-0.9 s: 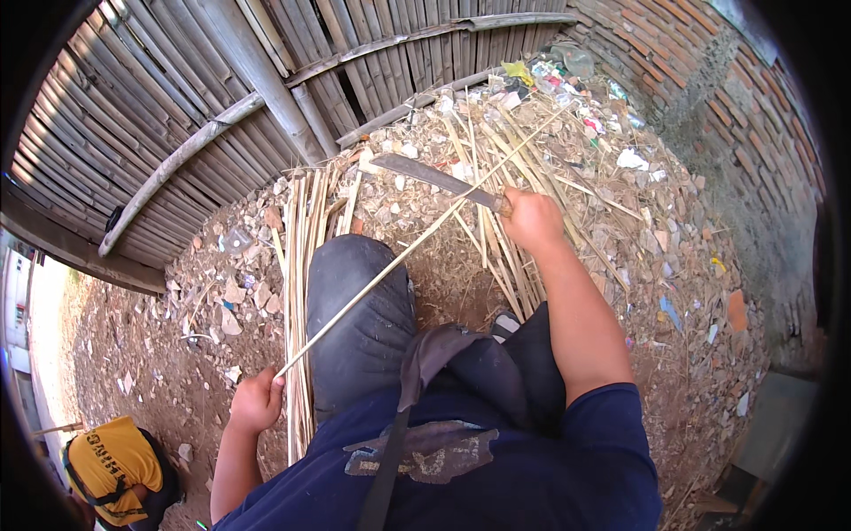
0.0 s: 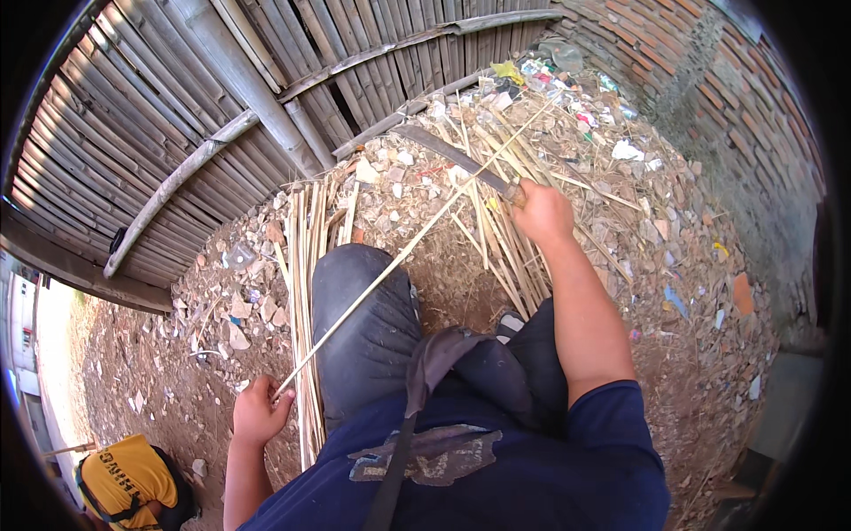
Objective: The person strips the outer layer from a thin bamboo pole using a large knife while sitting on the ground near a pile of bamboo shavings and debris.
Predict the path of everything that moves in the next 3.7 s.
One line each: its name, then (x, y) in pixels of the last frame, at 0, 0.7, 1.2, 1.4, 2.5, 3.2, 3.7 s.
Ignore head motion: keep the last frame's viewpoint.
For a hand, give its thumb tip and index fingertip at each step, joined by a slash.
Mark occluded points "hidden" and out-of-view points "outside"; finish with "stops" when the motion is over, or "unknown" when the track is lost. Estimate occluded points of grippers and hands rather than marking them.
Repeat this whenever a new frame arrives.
large knife: (459, 158) (433, 176) (444, 169) (401, 214) (423, 212) (488, 152) (627, 137)
thin bamboo pole: (403, 254) (400, 242) (393, 244) (394, 242) (375, 256) (355, 249) (314, 220)
left hand: (292, 395)/(275, 395) (290, 378)/(281, 393) (274, 388)/(267, 403) (275, 388)/(267, 403) (259, 391)/(253, 406) (243, 399)/(237, 413) (256, 387)/(255, 405)
right hand: (520, 207)/(524, 196) (500, 218)/(495, 209) (505, 216)/(503, 207) (481, 233)/(477, 223) (502, 220)/(501, 212) (537, 198)/(541, 191) (589, 174)/(595, 178)

